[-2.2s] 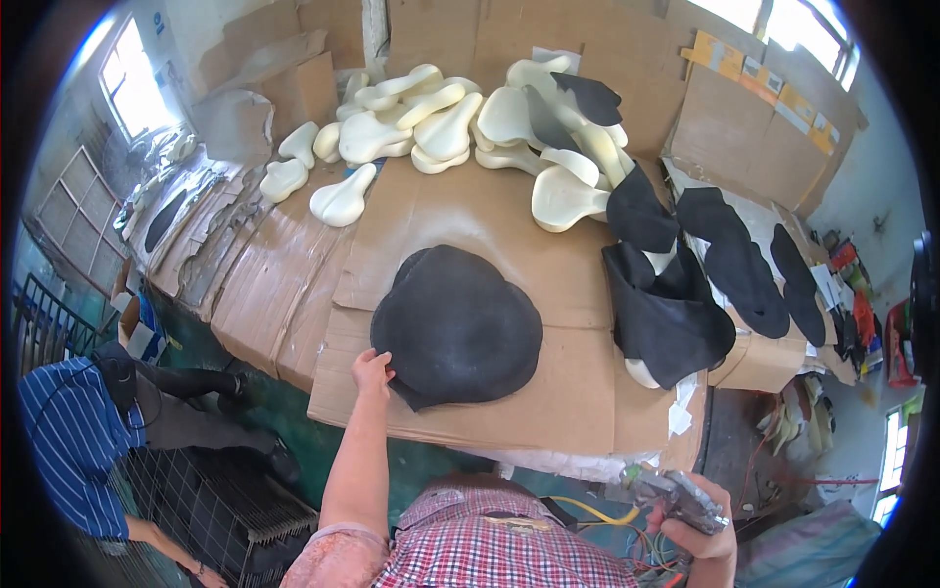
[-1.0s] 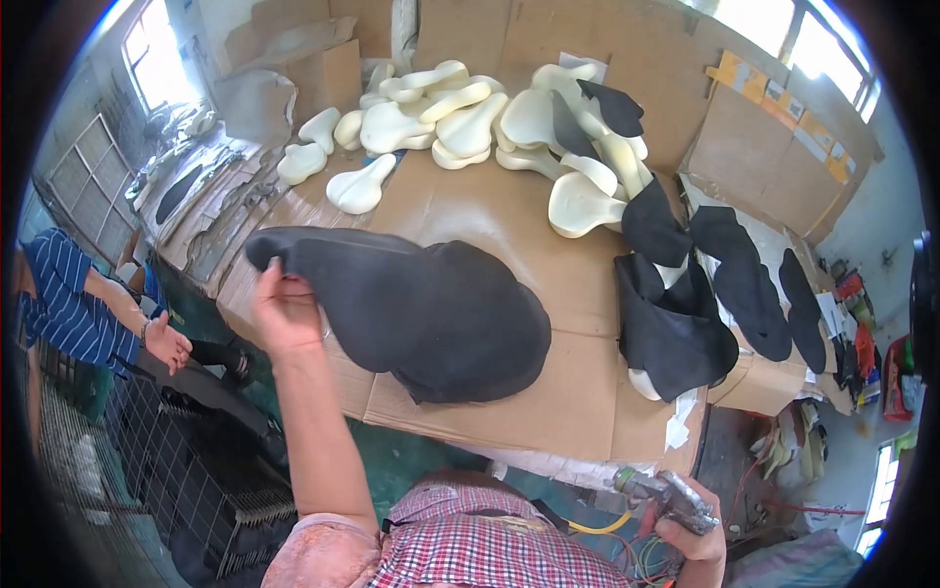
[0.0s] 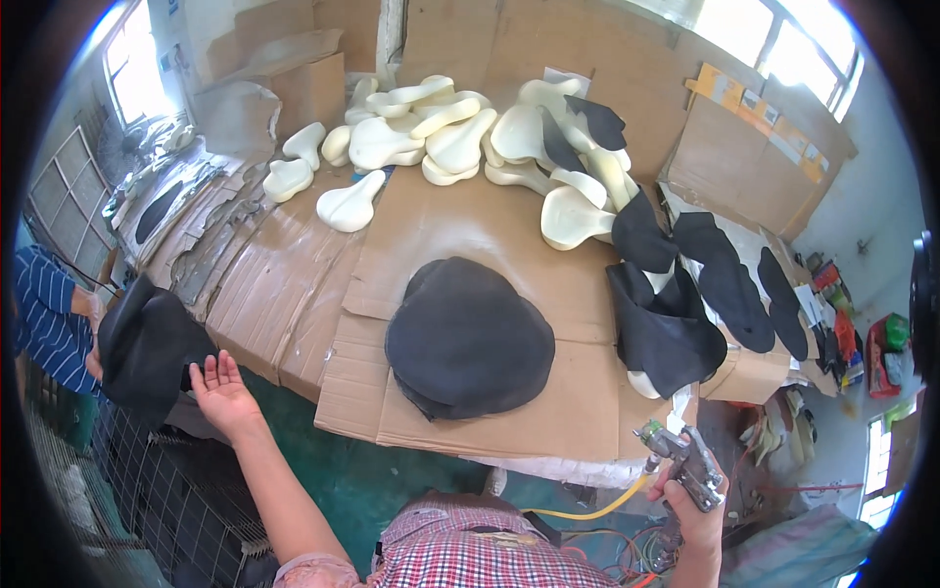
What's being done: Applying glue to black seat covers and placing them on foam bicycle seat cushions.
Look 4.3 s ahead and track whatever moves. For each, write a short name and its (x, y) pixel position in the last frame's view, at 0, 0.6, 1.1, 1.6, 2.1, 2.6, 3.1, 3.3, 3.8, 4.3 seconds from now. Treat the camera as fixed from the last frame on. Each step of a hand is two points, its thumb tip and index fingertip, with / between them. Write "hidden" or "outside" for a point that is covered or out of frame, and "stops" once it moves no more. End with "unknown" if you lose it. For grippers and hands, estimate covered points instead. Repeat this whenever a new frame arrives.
metal glue spray gun: (687, 462) (693, 475) (707, 459) (702, 492) (708, 495) (700, 469) (695, 497) (712, 497) (661, 470) (706, 474)
black seat cover: (470, 340) (470, 340) (476, 339) (473, 339) (472, 339) (481, 304) (268, 322) (265, 343) (152, 337) (152, 337)
left hand: (191, 370)/(203, 360) (374, 359)/(368, 350) (393, 365)/(386, 358) (393, 359)/(377, 352) (413, 372)/(402, 361) (424, 273)/(406, 253) (211, 315)/(208, 303) (194, 340)/(189, 323) (182, 381)/(179, 372) (280, 381)/(275, 373)
right hand: (667, 485)/(678, 441) (674, 502)/(682, 455) (692, 480)/(699, 439) (689, 516)/(693, 473) (694, 522)/(698, 478) (692, 496)/(691, 452) (675, 528)/(675, 482) (696, 519)/(708, 476) (642, 498)/(647, 452) (691, 494)/(696, 453)

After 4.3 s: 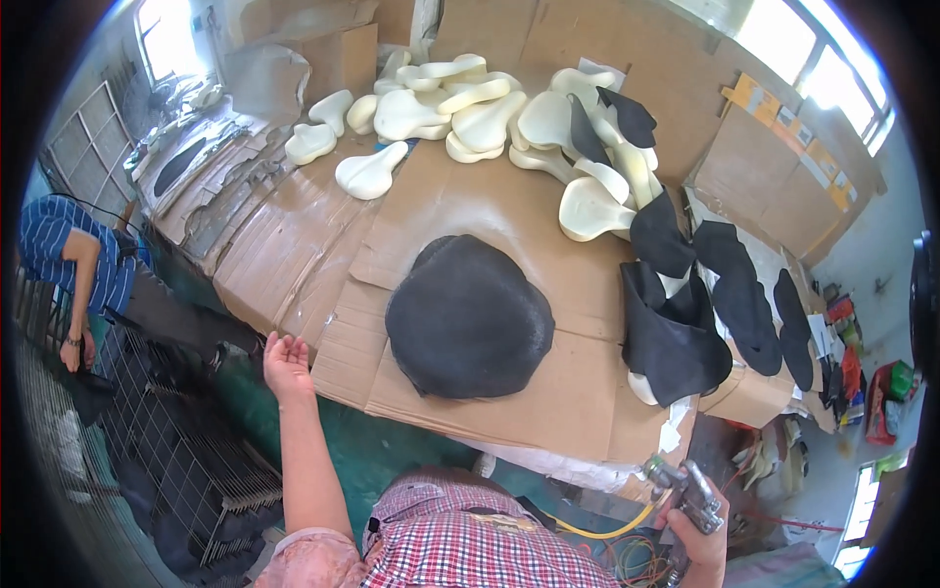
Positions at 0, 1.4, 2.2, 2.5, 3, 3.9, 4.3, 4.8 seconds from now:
metal glue spray gun: (690, 492) (700, 465) (662, 474) (677, 474) (653, 502) (659, 544) (640, 485) (672, 494)
black seat cover: (468, 318) (475, 319) (489, 311) (375, 317) (233, 318) (88, 373) (88, 373) hidden
left hand: (278, 341)/(274, 332) (405, 344)/(395, 345) (435, 323)/(427, 307) (261, 283)/(258, 264) (177, 324)/(184, 318) (232, 327)/(241, 327) (258, 335)/(265, 336) (367, 343)/(362, 330)
right hand: (671, 511)/(683, 469) (684, 491)/(689, 451) (647, 504)/(652, 452) (661, 504)/(670, 450) (638, 533)/(643, 482) (634, 566)/(656, 518) (616, 510)/(633, 462) (650, 519)/(662, 472)

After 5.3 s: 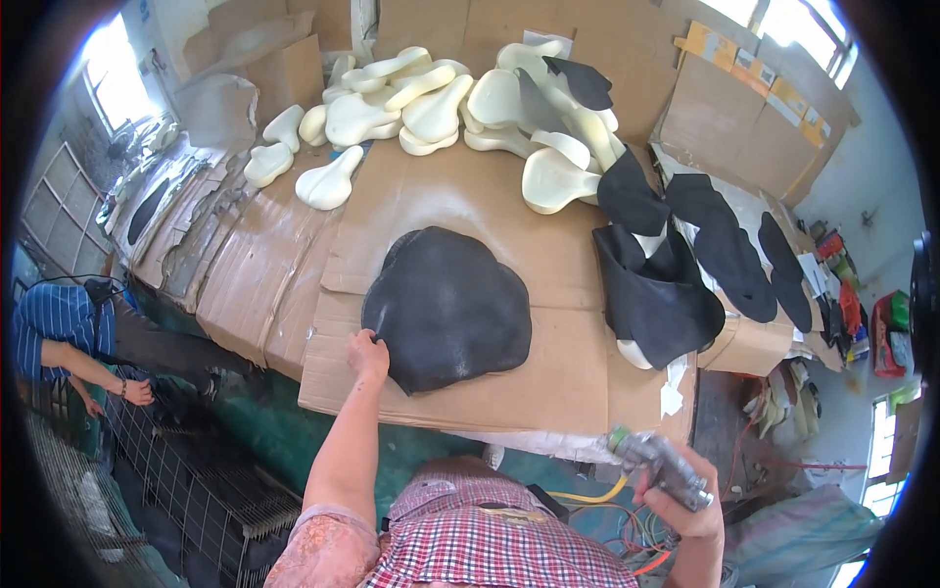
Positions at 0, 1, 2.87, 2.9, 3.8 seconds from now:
metal glue spray gun: (665, 467) (676, 448) (643, 489) (646, 489) (684, 461)
black seat cover: (446, 310) (383, 299) (100, 396) (100, 396) hidden
black seat cover: hidden (472, 302) (447, 307) stops
left hand: (378, 342)/(371, 334) (323, 278)/(314, 261) (373, 333)/(368, 324) (376, 334)/(371, 324) (389, 341)/(378, 328)
right hand: (647, 502)/(654, 446) (664, 479)/(669, 425) (631, 512)/(638, 456) (628, 518)/(634, 464) (665, 493)/(673, 438)

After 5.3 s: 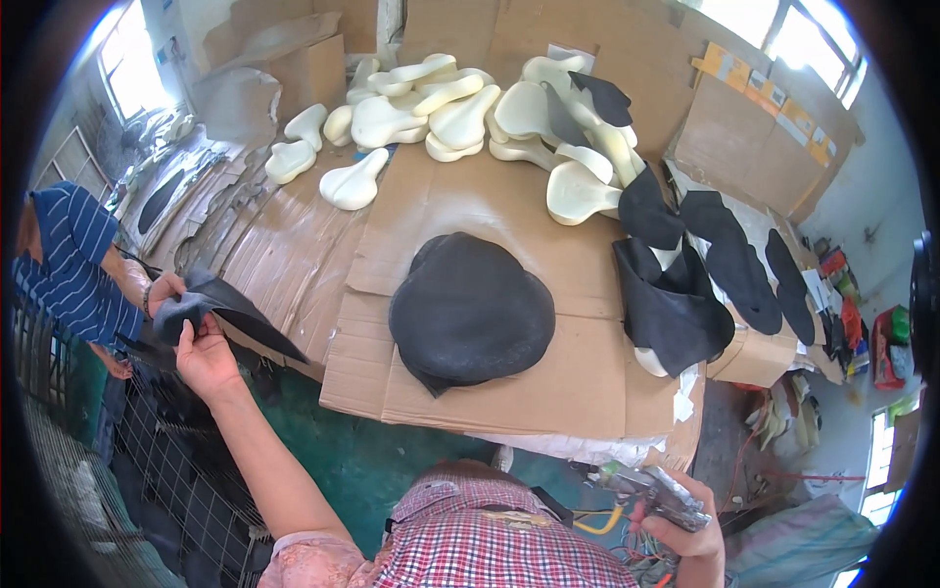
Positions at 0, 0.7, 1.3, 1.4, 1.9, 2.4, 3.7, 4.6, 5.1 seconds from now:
metal glue spray gun: (662, 494) (675, 501) (700, 438) (695, 440) (695, 483) (693, 492) (707, 484) (693, 470) (682, 474)
black seat cover: (223, 312) (133, 387) hidden hidden hidden hidden hidden hidden hidden
black seat cover: (472, 310) (472, 310) (478, 311) (477, 311) (475, 308) (476, 308) (238, 338) hidden hidden
left hand: (181, 322)/(177, 306) (360, 323)/(354, 312) (393, 338)/(389, 334) (393, 341)/(389, 334) (395, 342)/(385, 334) (414, 348)/(409, 339) (185, 337)/(187, 327) (305, 331)/(299, 322) (393, 344)/(385, 335)
right hand: (647, 526)/(647, 475) (656, 527)/(665, 477) (676, 466)/(685, 421) (676, 466)/(689, 417) (678, 513)/(687, 459) (681, 522)/(683, 472) (686, 509)/(700, 458) (673, 494)/(685, 446) (670, 500)/(676, 447)

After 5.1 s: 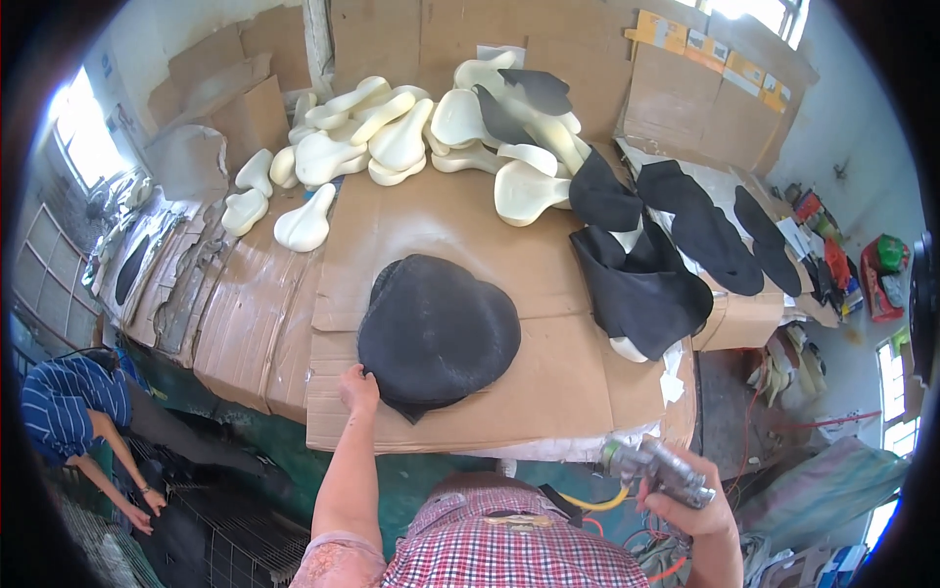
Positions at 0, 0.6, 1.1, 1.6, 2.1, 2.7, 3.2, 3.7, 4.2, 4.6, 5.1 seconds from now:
metal glue spray gun: (662, 470) (690, 466) (692, 475) (675, 455) (692, 461) (636, 429) (645, 491) (660, 474) (689, 462) (675, 449) (700, 451)
black seat cover: (439, 332) (436, 331) (435, 330) (403, 307) (216, 347) (151, 356) (151, 356) hidden hidden hidden hidden
left hand: (368, 376)/(359, 367) (363, 367)/(350, 359) (383, 373)/(374, 362) (349, 288)/(333, 266) (171, 360)/(165, 349) (192, 383)/(186, 377) (331, 366)/(322, 356) (365, 368)/(359, 362) (366, 362)/(351, 356) (383, 376)/(371, 368) (392, 378)/(378, 370)
right hand: (652, 500)/(653, 443) (675, 497)/(677, 447) (678, 509)/(678, 451) (662, 492)/(667, 427) (680, 493)/(680, 441) (614, 459)/(623, 401) (637, 517)/(636, 467) (650, 507)/(646, 457) (672, 494)/(677, 437) (660, 486)/(662, 428) (690, 479)/(686, 433)

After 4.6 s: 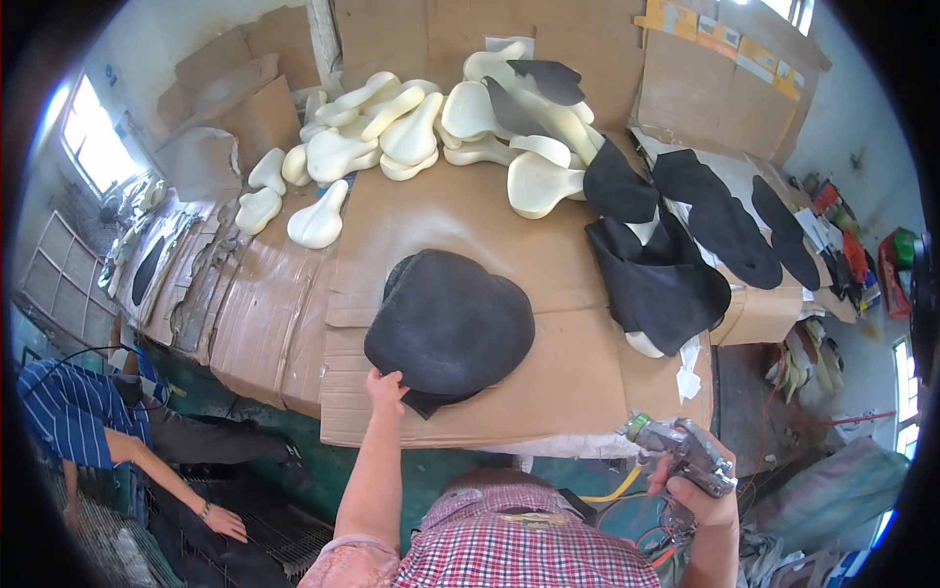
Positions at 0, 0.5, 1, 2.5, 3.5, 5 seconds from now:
metal glue spray gun: (686, 451) (712, 454) (685, 449) (683, 458) (685, 459) (682, 483)
black seat cover: (448, 323) (449, 322) (412, 250) (167, 535) hidden hidden
black seat cover: hidden hidden (451, 334) (451, 334) (446, 325) (246, 408)
left hand: (398, 371)/(385, 363) (406, 373)/(392, 365) (320, 260)/(313, 253) (350, 362)/(346, 352) (382, 363)/(372, 355) (184, 395)/(180, 382)
right hand: (669, 489)/(674, 429) (701, 482)/(698, 434) (675, 485)/(679, 424) (664, 492)/(666, 427) (668, 504)/(667, 444) (671, 512)/(670, 454)

